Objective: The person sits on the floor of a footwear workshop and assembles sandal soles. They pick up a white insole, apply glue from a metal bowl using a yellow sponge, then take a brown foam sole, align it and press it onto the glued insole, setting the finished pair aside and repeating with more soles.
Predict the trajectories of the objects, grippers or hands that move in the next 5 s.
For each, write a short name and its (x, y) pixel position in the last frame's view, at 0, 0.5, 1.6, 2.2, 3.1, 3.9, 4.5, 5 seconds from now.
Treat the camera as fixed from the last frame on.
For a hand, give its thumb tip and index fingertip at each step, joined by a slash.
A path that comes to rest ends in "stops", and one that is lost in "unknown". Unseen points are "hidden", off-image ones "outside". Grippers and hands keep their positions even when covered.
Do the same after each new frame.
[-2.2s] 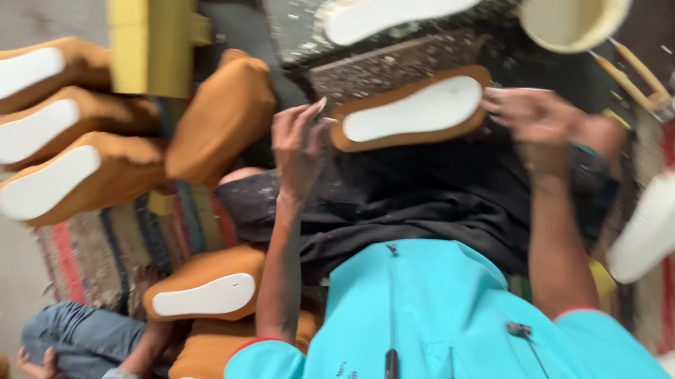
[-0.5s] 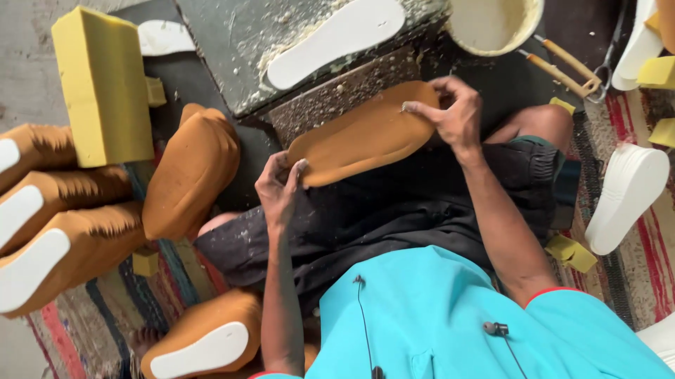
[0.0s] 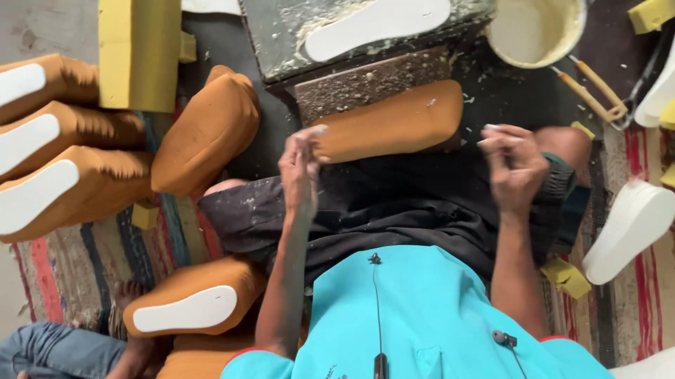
left hand: (308, 140)/(313, 133) (312, 161)/(401, 165) (317, 186)/(401, 151) (403, 190)/(388, 132) (407, 175)/(375, 156) (399, 183)/(403, 162) (380, 189)/(377, 189) (408, 188)/(419, 173)
right hand: (490, 135)/(489, 138) (400, 176)/(396, 159) (433, 158)/(426, 159) (405, 200)/(397, 182) (427, 181)/(430, 180) (467, 160)/(439, 152) (470, 172)/(432, 119) (409, 189)/(382, 153)

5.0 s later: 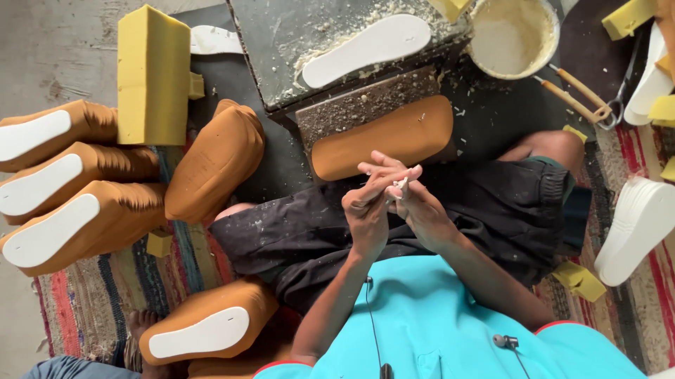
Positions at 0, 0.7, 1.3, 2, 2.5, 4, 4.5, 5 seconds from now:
left hand: (399, 185)/(409, 171) (340, 168)/(344, 152) (368, 171)/(372, 155) (387, 174)/(391, 153) (377, 182)/(378, 175) (193, 52)/(176, 35) (326, 108)/(305, 74) (268, 131)/(259, 111)
right hand: (400, 186)/(376, 158) (423, 177)/(416, 154) (439, 197)/(416, 149) (426, 218)/(409, 140) (405, 219)/(397, 149) (403, 156)/(395, 150) (343, 184)/(323, 131) (283, 204)/(269, 128)

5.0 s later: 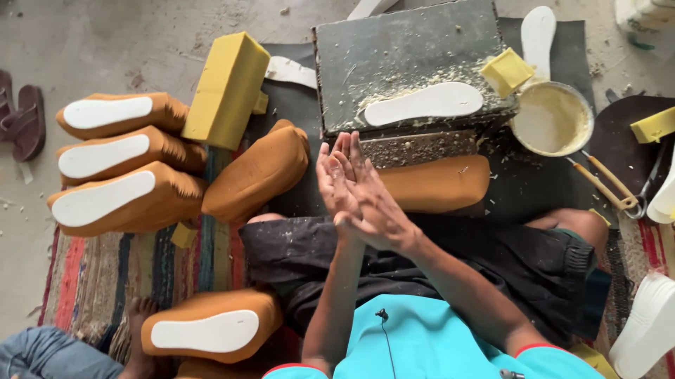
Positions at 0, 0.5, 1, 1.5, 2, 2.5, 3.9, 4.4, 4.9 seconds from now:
left hand: (330, 160)/(322, 144) (300, 158)/(298, 134) (283, 167)/(278, 148) (298, 167)/(299, 148) (324, 198)/(336, 171) (315, 190)/(317, 161) (359, 254)/(355, 248) (353, 248)/(346, 239) (336, 237)/(335, 237)
right hand: (334, 222)/(334, 157) (341, 256)/(320, 201) (340, 242)/(321, 203) (324, 263)/(317, 202) (305, 139)/(304, 107) (322, 233)/(306, 207) (379, 257)/(378, 250) (379, 252)/(378, 247) (400, 253)/(392, 247)

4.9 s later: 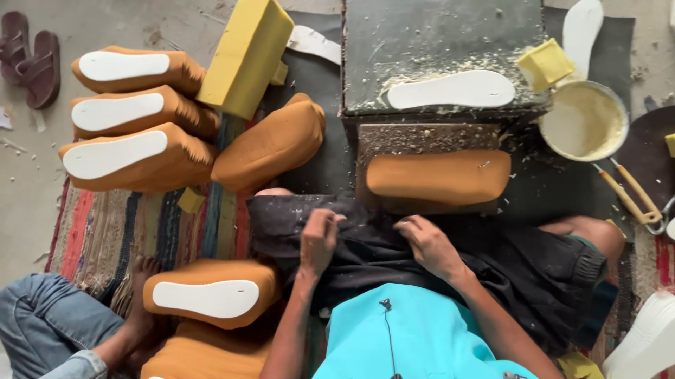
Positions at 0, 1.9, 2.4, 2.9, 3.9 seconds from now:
stack of white insoles: (646, 339) (637, 316) outside (472, 183) (491, 95)
right hand: (403, 240)/(396, 233) (655, 315)/(669, 336) outside (510, 232)/(504, 204) (558, 231)/(566, 221)

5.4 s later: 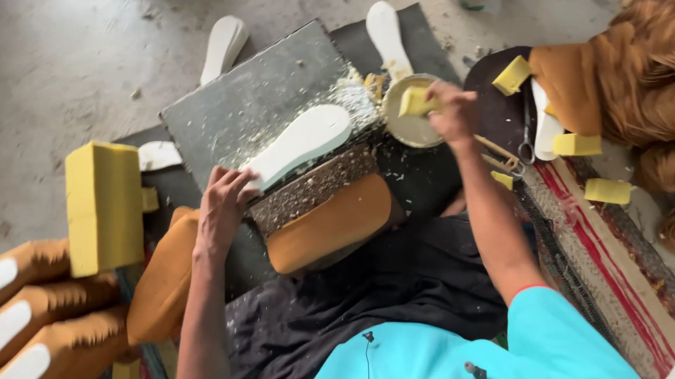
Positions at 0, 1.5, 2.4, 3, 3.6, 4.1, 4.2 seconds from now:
stack of white insoles: (297, 151) (304, 152) (312, 155) stops
white insole: (297, 145) (304, 145) (317, 138) (299, 151) (277, 223) (340, 251) (346, 245)
yellow glue sponge: (419, 101) (339, 93) (298, 157) (379, 102) (335, 134) stops
left hand: (255, 189)/(257, 170) (263, 192)/(266, 188) (265, 191)/(265, 176) (228, 178)/(225, 169) (203, 299)/(197, 287) (285, 280)/(266, 263) (291, 275)/(265, 254)
right hand: (426, 110)/(427, 98) (348, 109)/(342, 102) (307, 181)/(296, 160) (382, 118)/(396, 94) (335, 168)/(336, 140) (389, 223)/(398, 204) (397, 221)/(407, 201)

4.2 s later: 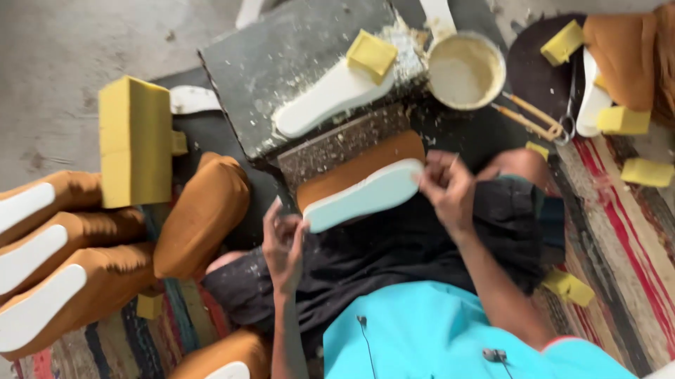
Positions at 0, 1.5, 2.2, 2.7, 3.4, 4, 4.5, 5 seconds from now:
brown foam sole: hidden (209, 206) (209, 206) (251, 202) (369, 170) (364, 177) stops
white insole: (364, 196) (366, 183) (366, 179) (366, 179) hidden hidden hidden hidden
left hand: (306, 221)/(282, 199) (319, 203)/(302, 189) (195, 179)/(186, 175) (262, 196)/(261, 189) (313, 201)/(307, 185) (307, 202)/(300, 191) (303, 203)/(300, 196) (306, 203)/(296, 195)
right hand: (417, 177)/(429, 158) (412, 205)/(372, 181) (496, 161)/(488, 164) (423, 193)/(431, 188) (420, 146)/(421, 141) (407, 152)/(414, 146) (410, 157)/(420, 151) (462, 177)/(474, 174)

